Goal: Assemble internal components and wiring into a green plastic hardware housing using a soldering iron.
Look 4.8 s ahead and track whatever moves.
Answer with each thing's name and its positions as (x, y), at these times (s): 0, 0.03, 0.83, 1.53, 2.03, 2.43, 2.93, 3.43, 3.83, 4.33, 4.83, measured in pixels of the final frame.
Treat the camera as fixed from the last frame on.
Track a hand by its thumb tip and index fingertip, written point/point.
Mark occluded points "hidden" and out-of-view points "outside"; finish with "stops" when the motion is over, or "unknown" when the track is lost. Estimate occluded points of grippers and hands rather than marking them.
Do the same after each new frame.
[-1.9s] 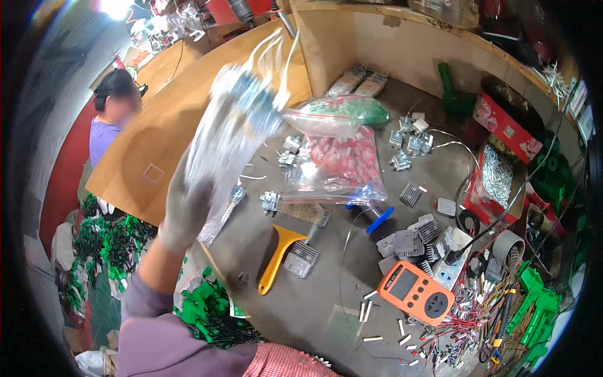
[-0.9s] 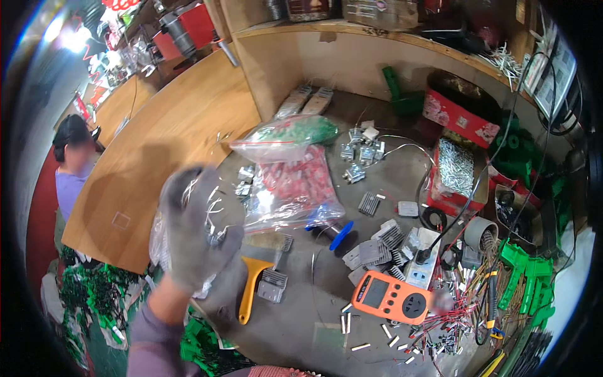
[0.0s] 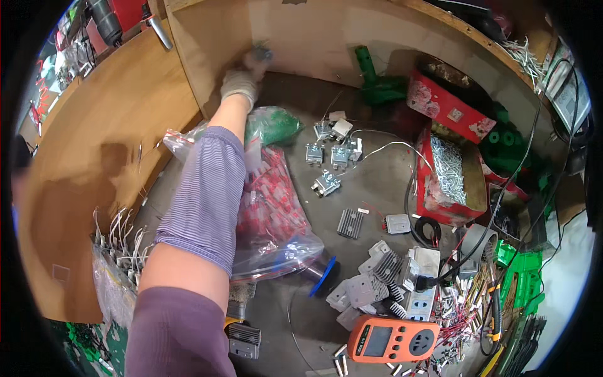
bubble-wrapped heating plate with white leads: (254, 64) (248, 70) (245, 79) (181, 53) (101, 283) (164, 343) outside outside stops
bubble-wrapped heating plate with white leads: hidden hidden hidden (200, 73) (96, 286) (104, 301) (104, 301) hidden hidden hidden hidden
handful of small metal thermostats: (333, 153) (333, 153) (333, 153) (333, 153) (333, 153) (333, 153) (333, 153) (333, 153) (317, 142) (343, 212) (338, 222)
left hand: (252, 82)/(237, 71) (250, 79)/(233, 70) (227, 90)/(223, 85) (175, 103)/(157, 84) (133, 309)/(109, 281) (191, 352)/(176, 335) outside/(324, 375) (370, 313)/(357, 237) (345, 143)/(315, 105) (348, 202)/(352, 196) (382, 166)/(381, 138)
right hand: outside outside outside outside outside outside outside/(443, 372) outside outside outside outside/(476, 371)

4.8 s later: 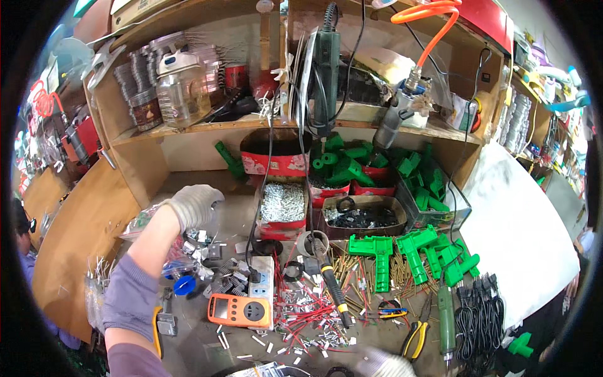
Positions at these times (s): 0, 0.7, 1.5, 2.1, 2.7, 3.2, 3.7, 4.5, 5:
green plastic housing with handle: (233, 164) (228, 164) (217, 173) (220, 167) (217, 166) (213, 168) (209, 171) (186, 300) outside
green plastic housing with handle: (351, 172) (338, 172) (324, 172) (419, 210) (374, 250) (374, 250) (374, 250) hidden hidden
bunch of green plastic housings: (339, 156) (329, 147) (346, 163) (346, 163) (323, 168) (326, 171) (398, 226) (427, 236) (432, 258)
left hand: (214, 215)/(218, 201) (233, 175)/(224, 161) (236, 178)/(227, 168) (229, 181)/(229, 164) (218, 185)/(216, 171) (220, 187)/(217, 176) (217, 178)/(212, 165) (190, 340)/(168, 306) outside
right hand: (361, 367)/(365, 351) (324, 163)/(324, 162) (344, 197)/(349, 192) (429, 245)/(436, 239) (329, 182)/(335, 173) (344, 162)/(346, 160) (413, 238)/(414, 231) (456, 236)/(456, 222) outside/(344, 365)

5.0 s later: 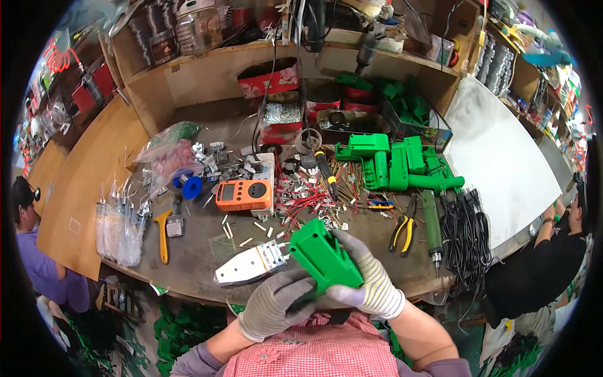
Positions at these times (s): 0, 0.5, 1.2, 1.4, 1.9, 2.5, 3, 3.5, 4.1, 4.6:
bubble-wrapped heating plate with white leads: (250, 265) (255, 276) (247, 280) (246, 281) (256, 290) (261, 291) (261, 289) (256, 287) (255, 287) (266, 287)
black ring gasket: (329, 262) (329, 262) (332, 261) (307, 273) (290, 280) (293, 281) (294, 278) stops
green plastic housing with handle: (324, 259) (378, 168) (353, 189) (353, 189) (353, 189) (353, 189) (353, 189) (357, 185) (359, 176) (327, 234)
left hand: (314, 310)/(309, 282) (279, 286)/(270, 253) (303, 295)/(311, 271) (304, 294)/(306, 280) (279, 306)/(280, 268) (286, 310)/(288, 271) (296, 307)/(293, 261) (315, 306)/(304, 254) (307, 302)/(305, 253) (320, 301)/(316, 248)
right hand: (329, 294)/(337, 232) (397, 162)/(394, 165) (330, 270)/(334, 241) (306, 301)/(306, 262) (300, 304)/(302, 257) (305, 309)/(302, 261) (304, 301)/(311, 256) (360, 221)/(351, 212) (374, 211)/(369, 194) (326, 303)/(344, 230)

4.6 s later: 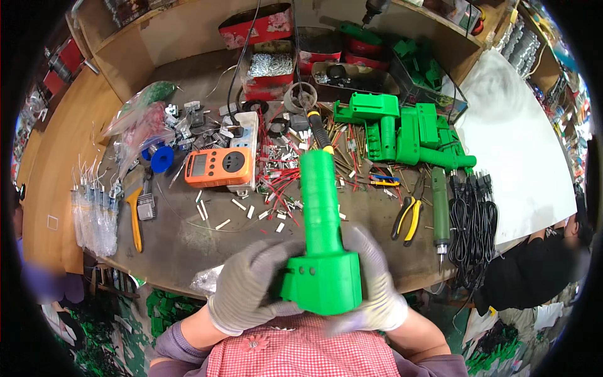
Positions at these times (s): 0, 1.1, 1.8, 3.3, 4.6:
bubble-wrapped heating plate with white leads: (217, 281) (217, 281) (217, 281) (217, 281) (235, 278)
green plastic housing with handle: (323, 259) (231, 223) (267, 240) (259, 239) (294, 260)
long brass screws: hidden (352, 150) (324, 237) (288, 240) hidden
left hand: (310, 309)/(308, 247) (252, 256)/(227, 218) (265, 265)/(258, 231) (276, 272)/(264, 239) (290, 296)/(282, 223)
right hand: (317, 325)/(346, 234) (344, 150)/(345, 149) (333, 227)/(333, 213) (286, 249)/(297, 240) (339, 281)/(321, 268)

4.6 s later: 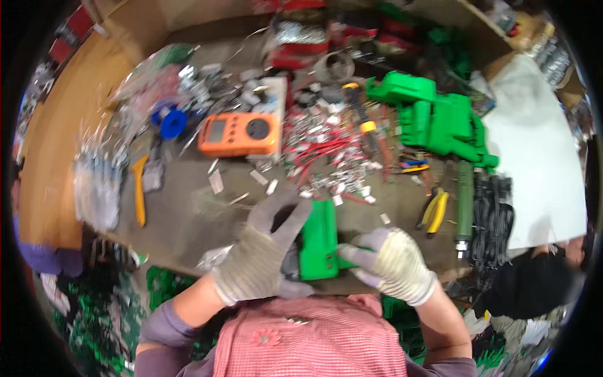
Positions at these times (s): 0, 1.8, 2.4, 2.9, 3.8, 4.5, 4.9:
olive green electric screwdriver: (464, 204) (428, 236) (418, 234) (416, 228) (422, 225) (423, 249) (421, 249)
left hand: (306, 282)/(307, 202) (304, 282)/(324, 208) (307, 279)/(309, 204) (299, 283)/(290, 239) (301, 281)/(280, 237) (303, 280)/(284, 239) (305, 278)/(287, 238)
right hand: (358, 268)/(342, 253) (470, 218)/(452, 204) (464, 216)/(446, 204) (464, 208)/(444, 201) (465, 204)/(448, 194) (468, 234)/(450, 228) (464, 236)/(447, 232)

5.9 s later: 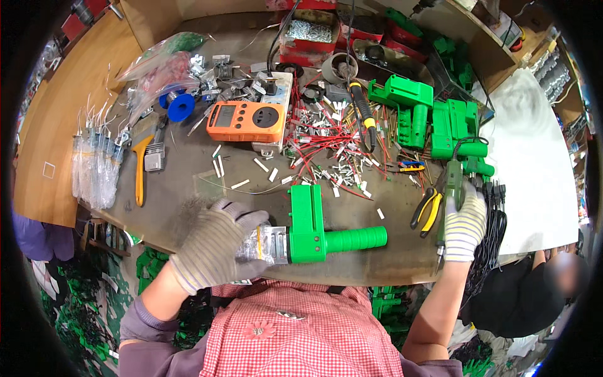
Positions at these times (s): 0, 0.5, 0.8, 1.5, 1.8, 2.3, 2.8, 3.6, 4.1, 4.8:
green plastic housing with handle: (311, 232) (312, 241) (313, 244) (313, 251) stops
short red wire: hidden (375, 162) (375, 167) (326, 261) (279, 273) (376, 240) (347, 231) hidden hidden hidden
short red wire: hidden hidden hidden hidden hidden (324, 142) (325, 161) (314, 184) (284, 172) hidden
left hand: (264, 270)/(263, 219) (260, 254)/(268, 233) (277, 258)/(274, 233) (309, 264)/(304, 262) (236, 272)/(234, 273) (307, 165)/(303, 163) (317, 184)/(310, 174) (314, 199)/(309, 194) (297, 195)/(292, 193) (288, 180)/(285, 176)
right hand: (450, 201)/(466, 177) (374, 164)/(376, 147) (383, 171)/(382, 160) (330, 276)/(331, 257) (318, 278)/(320, 267) (343, 250)/(343, 240) (327, 239)/(328, 229) (321, 244)/(323, 235) (309, 236)/(308, 228) (286, 201)/(290, 182)

